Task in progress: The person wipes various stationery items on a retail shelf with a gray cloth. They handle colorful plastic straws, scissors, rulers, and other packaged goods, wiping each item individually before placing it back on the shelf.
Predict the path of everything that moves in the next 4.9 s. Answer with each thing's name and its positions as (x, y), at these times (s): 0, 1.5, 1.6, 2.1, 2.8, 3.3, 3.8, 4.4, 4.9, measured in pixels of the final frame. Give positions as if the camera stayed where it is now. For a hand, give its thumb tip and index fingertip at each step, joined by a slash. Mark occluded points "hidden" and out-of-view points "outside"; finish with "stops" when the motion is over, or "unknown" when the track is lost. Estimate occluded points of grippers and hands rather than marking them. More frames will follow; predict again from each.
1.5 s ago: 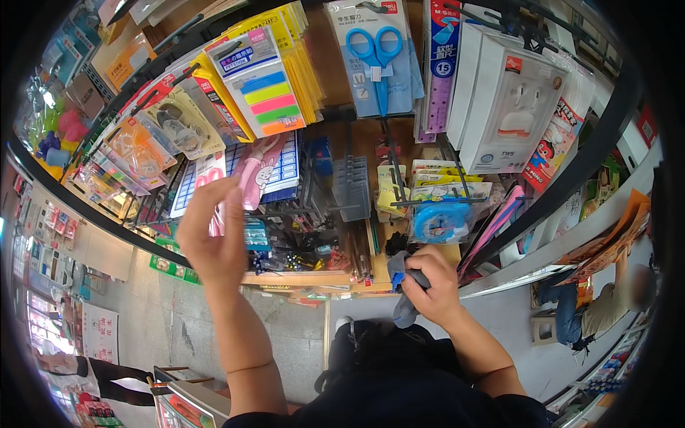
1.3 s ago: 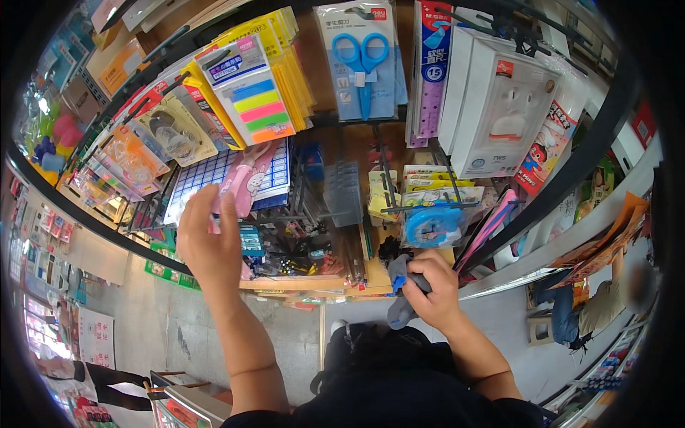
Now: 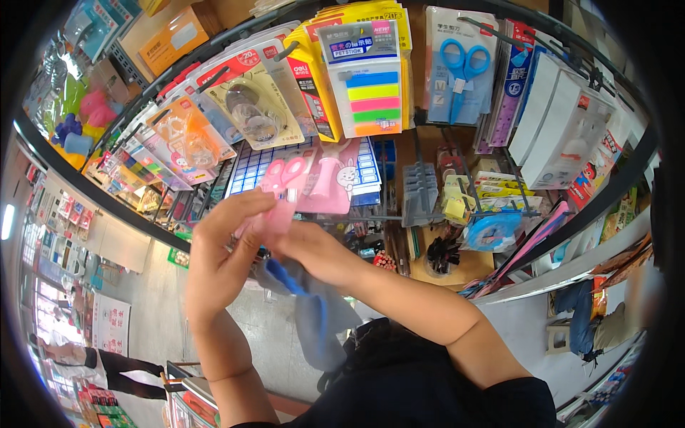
gray and blue cloth: (312, 308) (509, 319) (507, 321) (510, 322) (471, 272) (495, 305) (491, 306) (467, 286) (428, 300)
pink scissors in white-topped pack: (278, 193) (290, 173) stops
blue scissors pack: hidden (450, 68) (459, 75) (487, 124) (444, 301) (446, 311) (443, 286) (435, 281) (426, 265)
left hand: (266, 224)/(269, 204) (472, 80)/(442, 62) (477, 79)/(459, 64) (520, 154)/(491, 110) (462, 303)/(462, 269) (453, 320)/(448, 296) (453, 298)/(443, 268) (445, 281)/(444, 266) (417, 264)/(432, 258)
right hand: (265, 231)/(255, 244) (509, 279)/(497, 267) (508, 280)/(496, 268) (509, 279)/(498, 269) (470, 270)/(484, 266) (495, 304)/(510, 299) (496, 287)/(504, 285) (462, 271)/(473, 260) (433, 313)/(435, 305)

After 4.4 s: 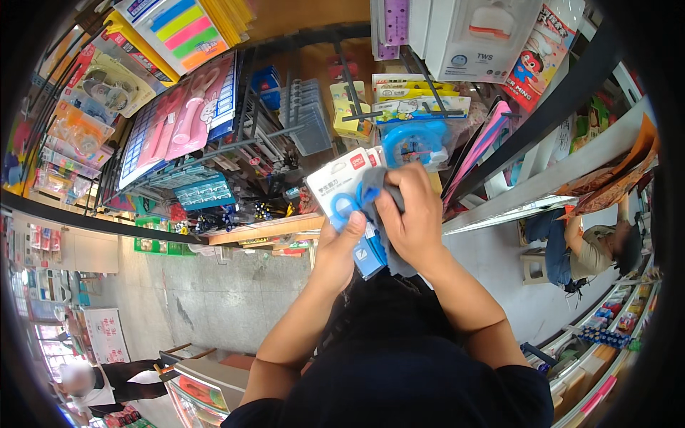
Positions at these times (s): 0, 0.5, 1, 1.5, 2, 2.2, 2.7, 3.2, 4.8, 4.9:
gray and blue cloth: (385, 214) (342, 235) (379, 253) (369, 238) (382, 243) (385, 253) (397, 235) (380, 257) (392, 258) (393, 256)
blue scissors pack: (349, 212) (337, 195) (323, 212) (322, 216) (326, 215) (328, 212) (293, 220) hidden (339, 157) (341, 157)
blue scissors in elephant pack: hidden hidden hidden (339, 172) (344, 169) (344, 168) (369, 180) (329, 214) (346, 214) (346, 214)
pink scissors in white-topped pack: hidden hidden hidden (354, 168) (360, 168) (361, 167) (407, 148) (354, 182) hidden hidden
left hand: (354, 209)/(360, 193) (320, 194)/(343, 185) (300, 203)/(330, 189) (331, 229)/(320, 196) (331, 231)/(286, 187) (334, 230)/(287, 186) (285, 224)/(285, 209) (350, 235)/(348, 216) (326, 214)/(339, 198) (329, 215)/(340, 198)
right hand: (376, 197)/(386, 181) (352, 250)/(350, 240) (370, 227)/(376, 215) (369, 225)/(375, 213) (379, 217)/(386, 205) (376, 225)/(381, 213) (405, 203)/(410, 193) (371, 237)/(375, 224) (379, 229)/(377, 215) (378, 229)/(377, 215)

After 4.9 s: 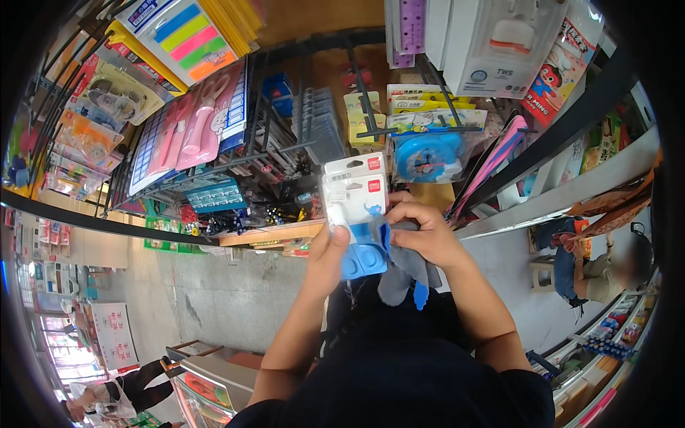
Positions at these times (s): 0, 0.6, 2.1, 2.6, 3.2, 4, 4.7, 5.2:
gray and blue cloth: (402, 267) (402, 264) (409, 256) (417, 257) (379, 240) (351, 259) (394, 261) (405, 168)
blue scissors pack: (353, 167) (334, 205) (363, 238) (308, 222) (322, 245) (343, 277) (291, 201) (231, 104)
blue scissors in elephant pack: (358, 225) (370, 229) (391, 197) (312, 180) hidden hidden hidden (252, 18)
pink scissors in white-topped pack: hidden (375, 177) (382, 182) (398, 203) (372, 212) (348, 214) (312, 209) (328, 27)
left hand: (340, 226)/(351, 207) (357, 238)/(349, 208) (370, 247)/(356, 221) (307, 231)/(289, 207) (375, 245)/(377, 231) (326, 219)/(343, 222) (285, 231)/(306, 216) (248, 107)/(249, 79)
right hand: (389, 241)/(387, 227) (386, 241)/(387, 230) (410, 212)/(407, 208) (427, 201)/(421, 199) (380, 236)/(381, 223) (370, 264)/(368, 256) (388, 238)/(393, 207) (378, 81)/(378, 73)

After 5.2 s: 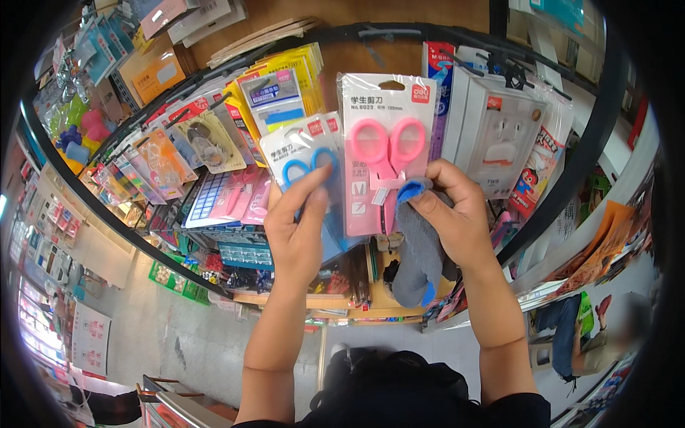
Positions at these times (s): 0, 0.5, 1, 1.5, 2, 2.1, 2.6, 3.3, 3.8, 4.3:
gray and blue cloth: (420, 248) (412, 245) (393, 162) (385, 89) (387, 98) (382, 96) (379, 114) (430, 194) (427, 188) (417, 203)
blue scissors pack: (308, 187) (282, 194) hidden hidden hidden hidden hidden (357, 238) (358, 217) (364, 201)
pink scissors in white-topped pack: (385, 153) (336, 183) (299, 198) (300, 204) (299, 204) (300, 203) (303, 207) (362, 144) (377, 123) (370, 95)
left hand: (321, 193)/(324, 173) (322, 216)/(316, 201) (301, 223)/(300, 214) (312, 240)/(310, 222) (315, 236)/(316, 218) (315, 234)/(316, 217) (315, 234)/(314, 216) (360, 169)/(363, 164) (358, 122)/(370, 132) (362, 151)/(364, 160)
right hand: (410, 194)/(410, 188) (384, 211)/(384, 199) (394, 62)/(397, 54) (386, 46)/(379, 34) (385, 59)/(363, 46) (386, 59)/(363, 45) (398, 79)/(372, 59) (423, 126)/(420, 126) (404, 106)/(411, 97) (378, 136)/(371, 106)

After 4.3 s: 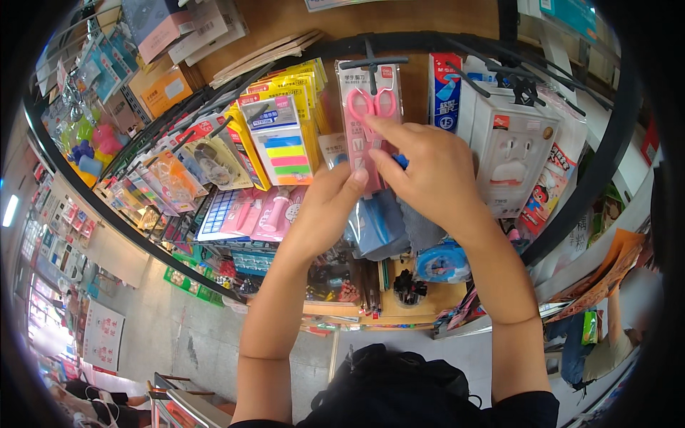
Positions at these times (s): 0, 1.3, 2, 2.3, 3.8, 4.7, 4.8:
gray and blue cloth: (420, 225) (402, 236) (410, 208) (415, 192) (395, 311) (419, 255) (418, 255)
white scissors in pink bunny pack: (277, 214) (277, 214) (277, 214) (277, 214) (344, 242) (373, 170) (376, 173)
blue scissors pack: (369, 219) (355, 154) (374, 119) (375, 113) (367, 83) stops
pink scissors in white-topped pack: (370, 116) (373, 73) hidden hidden hidden hidden hidden
left hand: (365, 171)/(369, 178) (369, 171)/(284, 105) (379, 162)/(338, 108) (296, 205)/(292, 192) (324, 281)/(327, 276) (250, 217)/(223, 199) (247, 218)/(222, 200)
right hand: (381, 156)/(374, 125) (390, 155)/(406, 153) (398, 106)/(413, 118) (398, 92)/(409, 101) (356, 252)/(361, 252) (405, 174)/(409, 188) (407, 176)/(411, 189)

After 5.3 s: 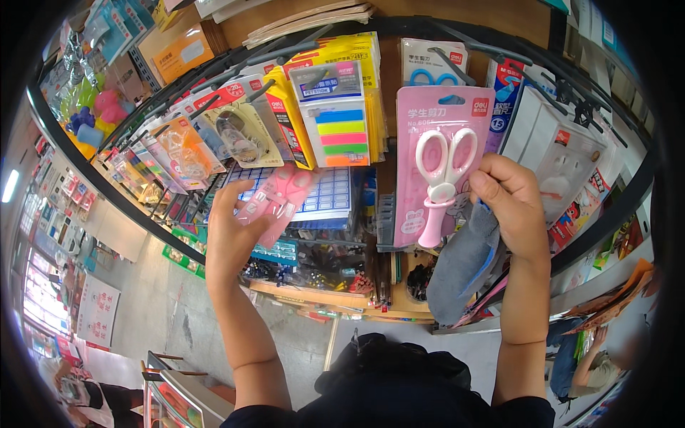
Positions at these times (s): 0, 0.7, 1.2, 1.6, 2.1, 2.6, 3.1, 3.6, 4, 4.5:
gray and blue cloth: (464, 265) (476, 272) (496, 284) (495, 284) (479, 262) (471, 252) (461, 215) (469, 227) (470, 223) (465, 218)
pink scissors in white-topped pack: (276, 203) (295, 226) (359, 217) (456, 131) (432, 47) stops
white scissors in pink bunny pack: (442, 168) (469, 181) (505, 201) (510, 200) (465, 159) (445, 139) (430, 110) (438, 116) (440, 124) (427, 130)
left hand: (266, 221)/(249, 188) (278, 258)/(262, 239) (304, 264)/(305, 247) (409, 198)/(408, 182) (415, 155)/(419, 135) (429, 209)/(393, 144) (430, 226)/(395, 158) (434, 214)/(393, 141) (425, 170)/(414, 137) (396, 157)/(403, 142)
right hand: (473, 176)/(463, 183) (495, 189)/(488, 199) (523, 211)/(511, 218) (525, 210)/(511, 215) (490, 173)/(482, 185) (473, 154)/(467, 164) (458, 117)/(460, 129) (471, 123)/(463, 117) (469, 124)/(461, 124) (453, 108)/(447, 90)

